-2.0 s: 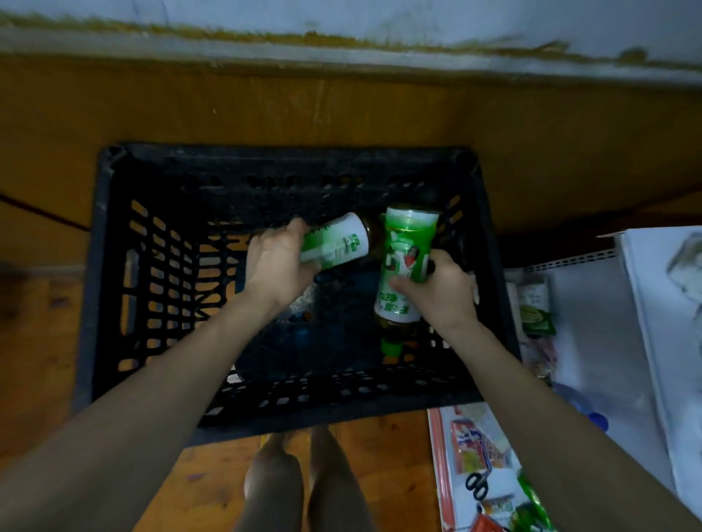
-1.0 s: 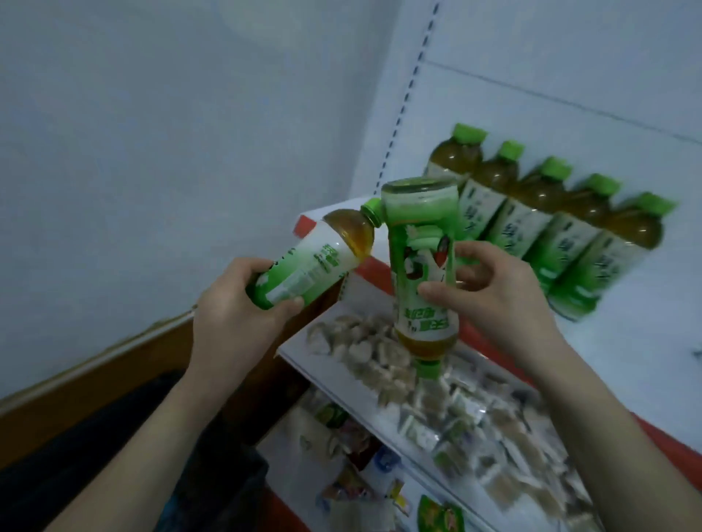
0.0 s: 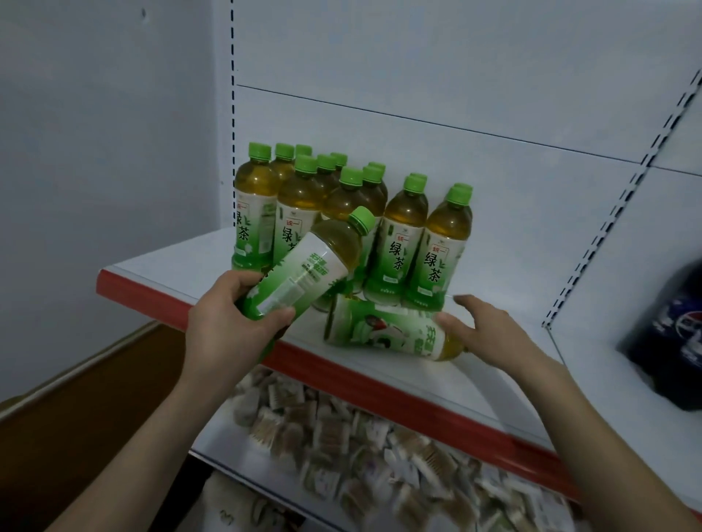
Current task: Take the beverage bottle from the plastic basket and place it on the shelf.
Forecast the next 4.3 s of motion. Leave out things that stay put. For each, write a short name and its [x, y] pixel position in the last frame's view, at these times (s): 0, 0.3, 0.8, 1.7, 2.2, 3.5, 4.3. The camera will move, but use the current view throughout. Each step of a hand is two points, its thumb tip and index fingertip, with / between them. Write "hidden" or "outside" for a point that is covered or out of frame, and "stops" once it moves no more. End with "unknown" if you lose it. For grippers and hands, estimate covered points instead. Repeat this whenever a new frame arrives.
green tea bottle: [395, 330] [396, 336] [405, 287] [387, 271] [386, 259] [382, 264] [382, 264]
green tea bottle: [305, 274] [309, 277] [317, 269] [285, 270] [283, 274] [429, 259] [434, 272]
left hand: [292, 305]/[265, 271] [295, 306]/[271, 269] [303, 300]/[283, 263] [273, 303]/[250, 274] [275, 310]/[252, 280] [434, 318]/[427, 276] [360, 348]/[338, 356]
right hand: [435, 312]/[450, 297] [466, 321]/[470, 337] [475, 253]/[484, 237] [379, 293]/[398, 264] [377, 278]/[397, 253] [429, 270]/[453, 230] [432, 286]/[447, 254]

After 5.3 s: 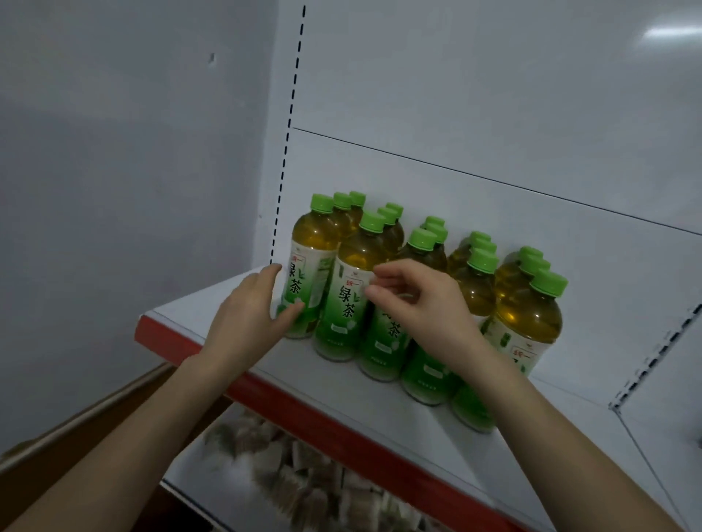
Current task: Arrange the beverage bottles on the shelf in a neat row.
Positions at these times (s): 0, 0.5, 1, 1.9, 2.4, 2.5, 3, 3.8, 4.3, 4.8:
left hand: [303, 300]/[278, 257] [315, 297]/[302, 232] [310, 296]/[294, 232] [305, 306]/[295, 250] [308, 306]/[297, 252] [308, 306]/[297, 251] [308, 306]/[295, 251] [323, 306]/[319, 277] [337, 324]/[334, 278] [337, 323]/[333, 276]
right hand: [364, 286]/[364, 265] [353, 170]/[359, 163] [336, 201]/[339, 193] [310, 203]/[314, 193] [323, 194]/[321, 186] [351, 173]/[351, 169] [353, 194]/[353, 189] [388, 201]/[393, 199] [389, 209]/[393, 204] [375, 207]/[378, 204]

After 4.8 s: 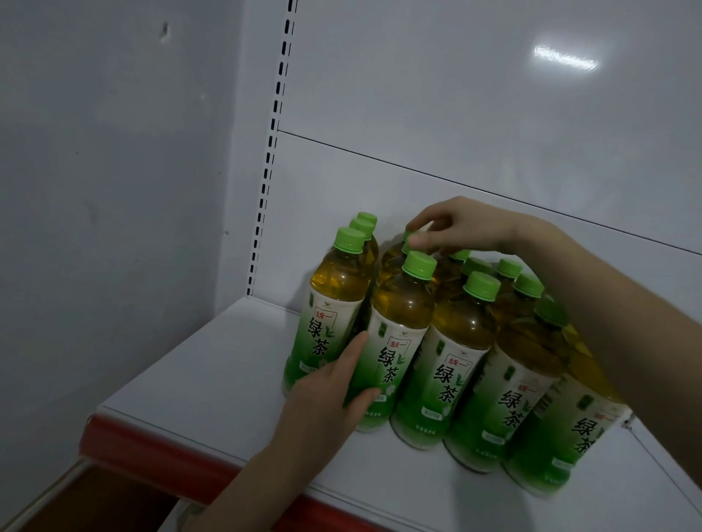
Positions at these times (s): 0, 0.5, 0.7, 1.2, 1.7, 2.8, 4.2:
left hand: [381, 395]/[365, 331] [377, 398]/[358, 338] [374, 396]/[357, 335] [371, 395]/[352, 339] [450, 420]/[422, 361] [446, 415]/[421, 357] [443, 415]/[412, 366]
right hand: [408, 240]/[404, 232] [416, 236]/[409, 226] [407, 274]/[397, 251] [407, 268]/[400, 241] [465, 244]/[463, 231] [476, 262]/[459, 255] [482, 291]/[470, 276]

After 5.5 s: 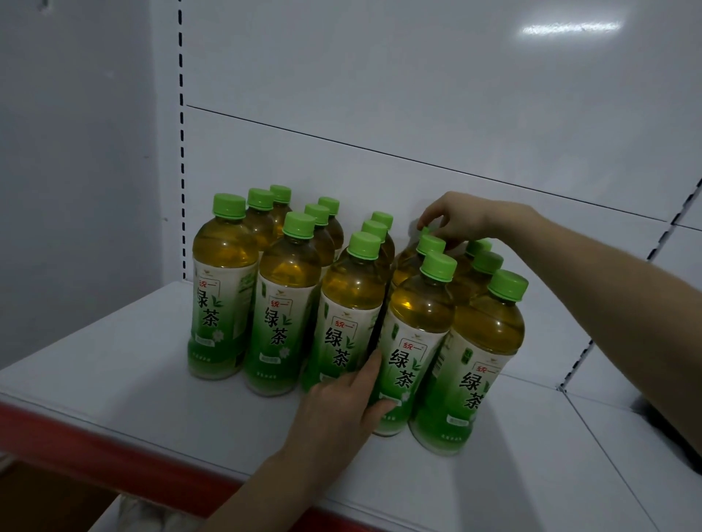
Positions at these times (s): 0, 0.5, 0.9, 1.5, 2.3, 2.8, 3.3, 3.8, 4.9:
left hand: [395, 404]/[381, 350] [396, 404]/[381, 350] [394, 402]/[379, 350] [398, 403]/[376, 357] [453, 430]/[436, 371] [457, 420]/[443, 367] [457, 419]/[441, 366] [464, 425]/[450, 369] [461, 441]/[430, 367]
right hand: [426, 236]/[416, 229] [423, 222]/[422, 224] [421, 239]/[423, 227] [423, 265]/[428, 264] [467, 242]/[466, 236] [477, 277]/[469, 254] [481, 284]/[468, 248] [495, 299]/[495, 283] [479, 282]/[470, 262]

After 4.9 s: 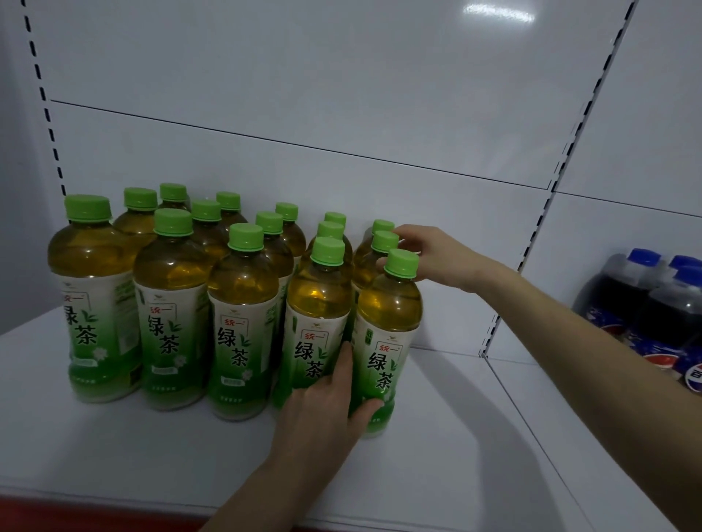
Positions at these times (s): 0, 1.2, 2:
left hand: [376, 421]/[342, 353] [382, 399]/[347, 353] [359, 400]/[348, 349]
right hand: [381, 263]/[372, 245] [376, 227]/[377, 223] [391, 342]/[397, 296]

